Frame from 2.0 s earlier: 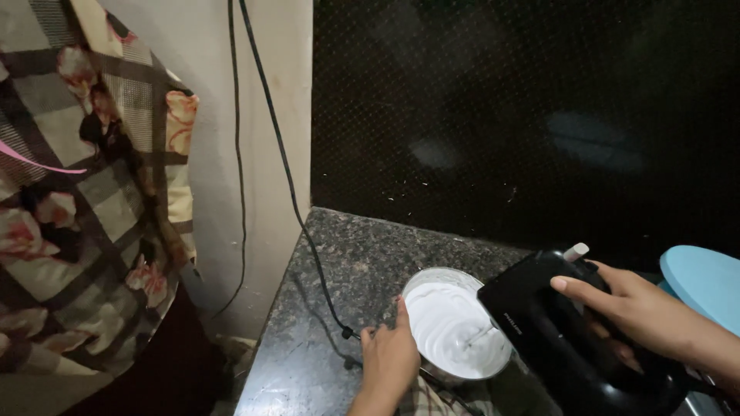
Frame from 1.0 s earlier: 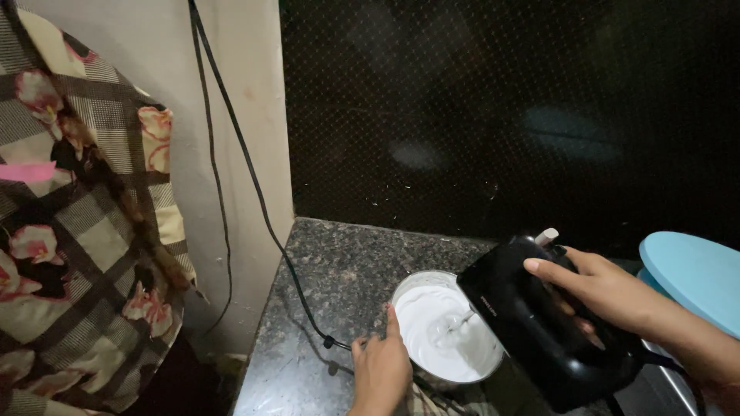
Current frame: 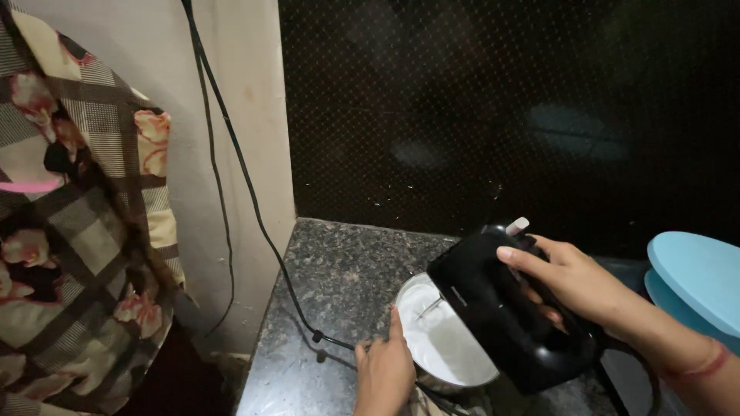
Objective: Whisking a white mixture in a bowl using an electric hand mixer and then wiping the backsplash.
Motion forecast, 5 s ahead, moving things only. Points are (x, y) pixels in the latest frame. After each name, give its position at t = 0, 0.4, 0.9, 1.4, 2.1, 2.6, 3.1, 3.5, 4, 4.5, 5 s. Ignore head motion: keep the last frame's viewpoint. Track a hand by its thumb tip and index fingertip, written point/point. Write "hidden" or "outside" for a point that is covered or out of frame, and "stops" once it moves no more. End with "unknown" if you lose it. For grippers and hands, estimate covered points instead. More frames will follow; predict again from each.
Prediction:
black electric hand mixer: (513, 307) (527, 318) (541, 324) (551, 330) (568, 325) (559, 324) (553, 326) (550, 329) (547, 332) (553, 333) (581, 335)
right hand: (501, 247)/(519, 277) (507, 260)/(525, 288) (523, 268)/(540, 293) (529, 273)/(549, 302) (555, 286)/(569, 248) (545, 285)/(561, 245) (544, 282)/(570, 253) (543, 284)/(561, 254) (539, 284)/(552, 256) (544, 291)/(556, 264) (594, 293)/(612, 263)

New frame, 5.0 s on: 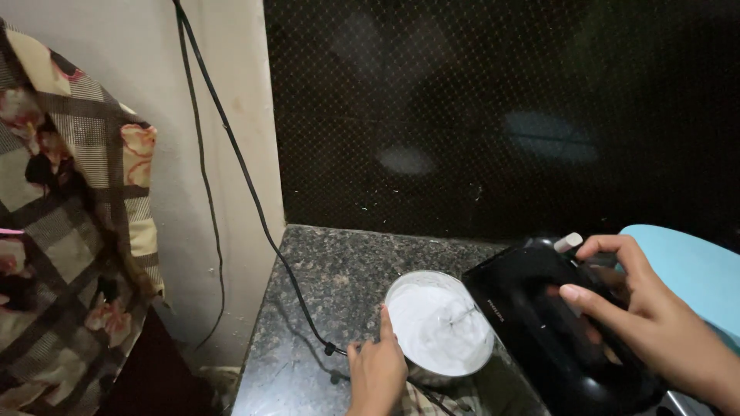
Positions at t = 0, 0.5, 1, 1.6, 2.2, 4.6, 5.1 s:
black electric hand mixer: (560, 329) (575, 345) (573, 352) (576, 352) (549, 343) (469, 338) (473, 339)
steel bowl of white cream: (438, 327) (441, 325) (441, 328) (417, 304) (392, 281) (380, 274) (382, 271)
left hand: (389, 348)/(377, 308) (394, 333)/(368, 315) (401, 319)/(391, 327) (387, 313)/(384, 319) (375, 319)/(365, 301) (366, 314)/(344, 311) (369, 310)/(347, 307)
right hand: (569, 288)/(585, 259) (598, 327)/(628, 279) (596, 343)/(610, 303) (608, 369)/(629, 312) (584, 370)/(600, 316) (510, 386)/(495, 368) (516, 370)/(501, 360)

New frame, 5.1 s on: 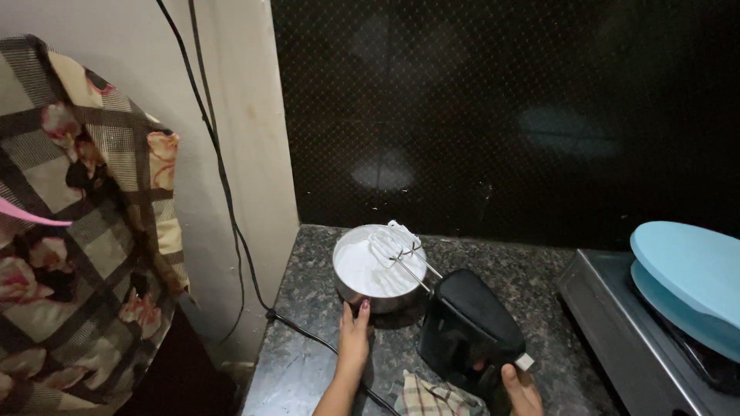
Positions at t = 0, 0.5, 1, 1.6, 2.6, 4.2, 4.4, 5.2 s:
black electric hand mixer: (469, 333) (470, 332) (471, 335) (474, 336) (474, 339) hidden (481, 340) (496, 342)
left hand: (365, 304)/(346, 302) (365, 305)/(348, 302) (365, 307)/(354, 299) (365, 308)/(349, 301) (362, 320)/(351, 300) (370, 325)/(352, 300) (370, 325)/(351, 304) (367, 294)/(356, 296)

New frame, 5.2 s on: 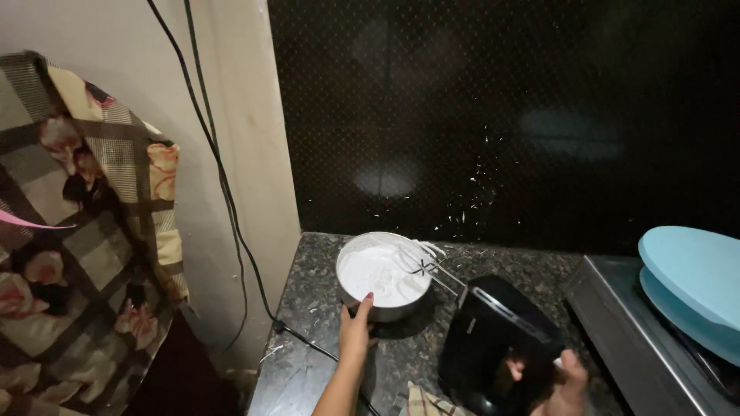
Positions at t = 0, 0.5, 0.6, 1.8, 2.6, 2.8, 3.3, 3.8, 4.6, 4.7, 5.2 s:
black electric hand mixer: (497, 344) (481, 330) (481, 328) (500, 289) (510, 299) (509, 291) stops
steel bowl of white cream: (384, 275) (384, 273) (385, 273) (383, 274) (397, 268) (397, 269) (395, 275) (391, 270) stops
left hand: (368, 296)/(357, 298) (367, 296)/(361, 299) (367, 296)/(360, 298) (366, 299)/(344, 304) (379, 289)/(354, 296) (378, 289)/(354, 297) (374, 296)/(349, 291) (366, 307)/(339, 298) (376, 322)/(350, 291) (375, 322)/(351, 288) (374, 321)/(361, 290)
right hand: (569, 350)/(522, 350) (554, 354)/(531, 334) (553, 355)/(533, 333) (567, 281)/(534, 274) (588, 291)/(544, 291) (597, 299)/(552, 295) (565, 304)/(583, 286) (388, 297)/(378, 285) (383, 289)/(380, 280) (388, 291)/(384, 280) (404, 312)/(403, 292)

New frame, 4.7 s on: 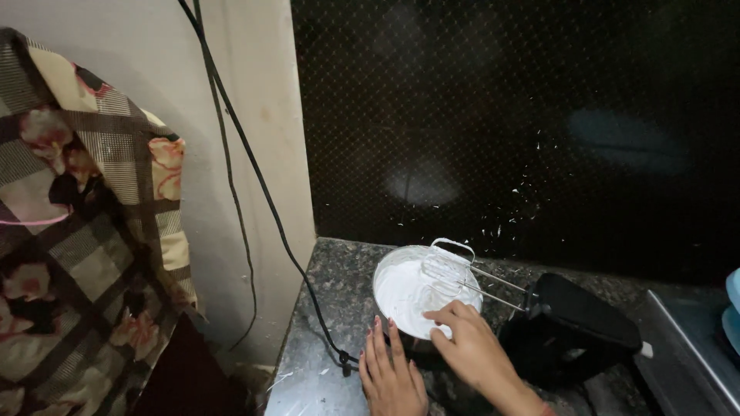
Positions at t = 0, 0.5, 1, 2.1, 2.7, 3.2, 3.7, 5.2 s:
grey-green checked cloth: outside outside outside outside (432, 411) outside outside (411, 403)
left hand: (413, 362)/(386, 323) (412, 362)/(399, 326) (427, 359)/(403, 331) (419, 386)/(395, 354) (393, 411)/(377, 391) outside/(356, 407) outside (332, 354)/(323, 332)
right hand: (432, 332)/(425, 315) (448, 355)/(447, 330) (450, 352)/(452, 337) outside outside/(423, 413) outside/(408, 401) outside (352, 366)/(353, 351)

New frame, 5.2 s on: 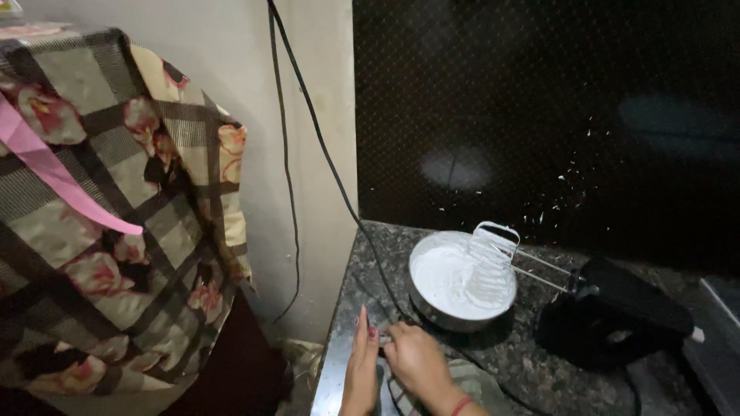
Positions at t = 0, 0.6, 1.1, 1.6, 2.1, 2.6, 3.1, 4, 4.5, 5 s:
grey-green checked cloth: (445, 381) (429, 406) (425, 394) (443, 415) (517, 295) (604, 179) (508, 146) (523, 239) (563, 177) hidden
left hand: (372, 330)/(362, 310) (375, 339)/(367, 315) (381, 354)/(384, 333) (381, 361)/(393, 343) (481, 307)/(495, 284) (610, 167)/(621, 158) (496, 157)/(487, 153) (536, 147)/(540, 140) (548, 153)/(553, 145) (558, 160)/(563, 151)
right hand: (390, 342)/(390, 329) (393, 388)/(395, 353) (435, 377)/(426, 357) (438, 399)/(440, 374) (569, 310)/(566, 290) (663, 186)/(647, 136) (531, 170)/(509, 157) (549, 248)/(525, 242) (585, 197)/(555, 184) (526, 257)/(491, 251)

